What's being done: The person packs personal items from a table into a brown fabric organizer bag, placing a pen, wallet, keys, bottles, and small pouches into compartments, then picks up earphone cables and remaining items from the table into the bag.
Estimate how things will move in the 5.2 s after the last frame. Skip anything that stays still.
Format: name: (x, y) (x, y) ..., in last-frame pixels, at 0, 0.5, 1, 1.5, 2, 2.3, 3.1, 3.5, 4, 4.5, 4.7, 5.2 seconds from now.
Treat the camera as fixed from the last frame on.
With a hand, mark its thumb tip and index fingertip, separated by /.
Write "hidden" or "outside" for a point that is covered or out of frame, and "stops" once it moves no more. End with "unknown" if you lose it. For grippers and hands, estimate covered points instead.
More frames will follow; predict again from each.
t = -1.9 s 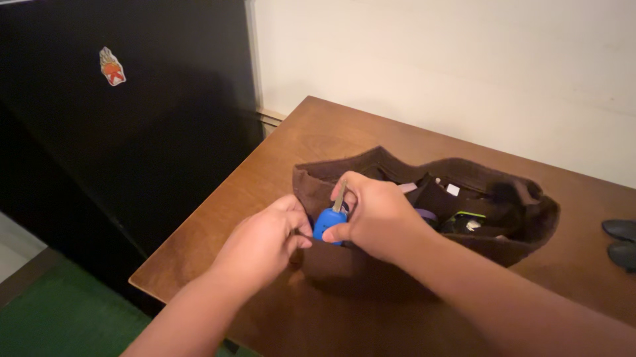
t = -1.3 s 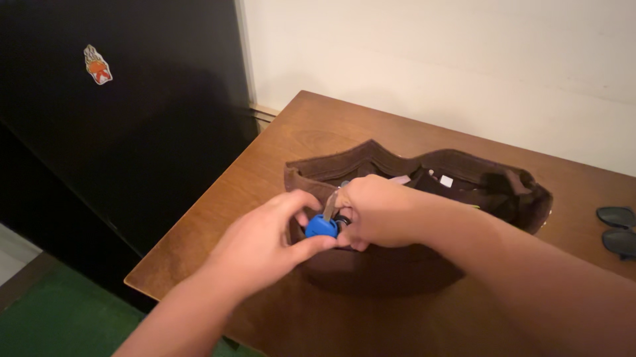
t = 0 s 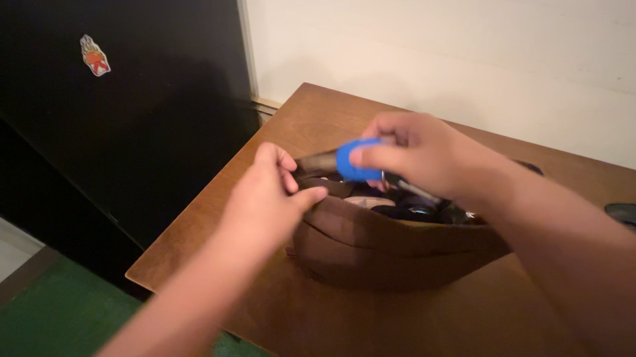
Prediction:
blue car key with carabiner: (364, 162) (391, 204) (529, 168) (561, 250) (512, 241) (505, 236) (506, 232) (482, 245) (462, 251) (462, 238) stops
brown fabric organizer bag: (407, 226) (411, 220) (413, 210) (405, 202) (396, 202) (391, 202) (401, 200) (398, 201) (402, 208) (387, 202) (397, 199) (400, 196)
key ring with orange tag: (290, 252) (290, 252) (290, 252) (290, 252) (290, 252) (290, 252) (290, 252) (290, 252) (290, 252) (290, 252) (290, 252) (301, 246)
left hand: (316, 201)/(286, 181) (316, 240)/(264, 212) (400, 222)/(392, 148) (437, 216)/(422, 214) (429, 219)/(423, 217) (425, 214)/(406, 219) (442, 260)/(441, 248) (441, 265)/(441, 238) (368, 248)/(374, 180) (310, 177)/(284, 167) (312, 153)/(295, 149) (294, 265)/(288, 227)
right hand: (356, 160)/(362, 167) (368, 219)/(394, 215) (491, 191)/(483, 174) (506, 285)/(478, 263) (458, 253)/(420, 239) (469, 230)/(470, 206) (454, 238)/(450, 220) (445, 255)/(440, 234) (448, 257)/(443, 253) (513, 177)/(497, 175) (536, 174)/(521, 164) (535, 186)/(523, 183)

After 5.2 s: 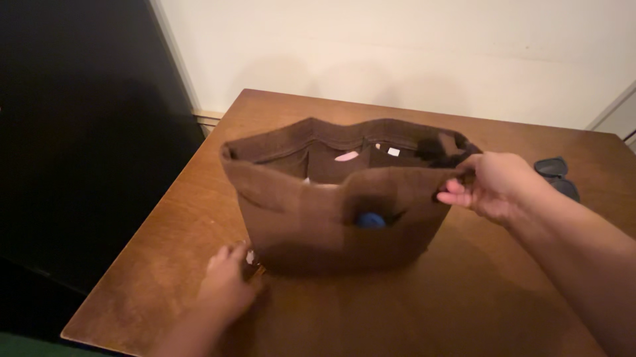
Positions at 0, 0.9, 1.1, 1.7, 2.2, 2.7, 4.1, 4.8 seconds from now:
brown fabric organizer bag: (346, 198) (364, 208) (364, 208) (343, 209) (336, 211) (332, 209) (349, 199) (286, 231)
key ring with orange tag: (256, 266) (405, 158) (402, 188) (348, 255) hidden hidden hidden (448, 149)
left hand: (255, 287)/(244, 248) (401, 158)/(388, 102) (382, 186)/(375, 128) (336, 237)/(309, 230) (283, 254)/(254, 246) (282, 258)/(250, 254) (341, 244)/(326, 236) (245, 183)/(250, 172)
right hand: (461, 168)/(451, 167) (402, 135)/(385, 106) (408, 175)/(398, 175) (350, 255)/(347, 242) (344, 285)/(338, 267) (454, 148)/(432, 158) (353, 245)/(356, 242) (473, 109)/(455, 113)

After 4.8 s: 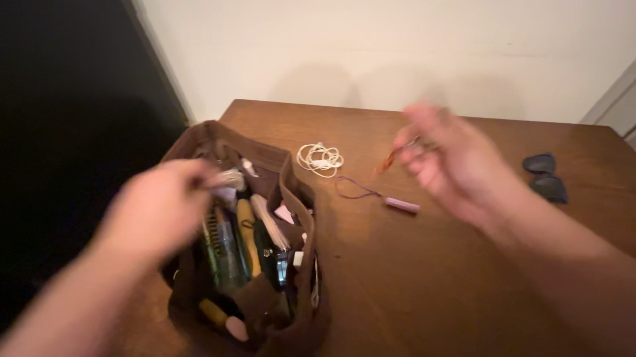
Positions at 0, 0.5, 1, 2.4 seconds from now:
brown fabric organizer bag: (246, 243) (245, 226) (243, 222) (255, 245)
key ring with orange tag: (397, 155) (313, 204) hidden hidden
white wired earphones: (320, 159) (320, 159) (320, 159) (333, 162)
left hand: (208, 198)/(216, 186) (287, 199)/(276, 210) (300, 202)/(286, 219) (207, 242)/(192, 204)
right hand: (425, 113)/(410, 116) (310, 187)/(298, 177) (306, 206)/(308, 206) (336, 153)/(331, 153)

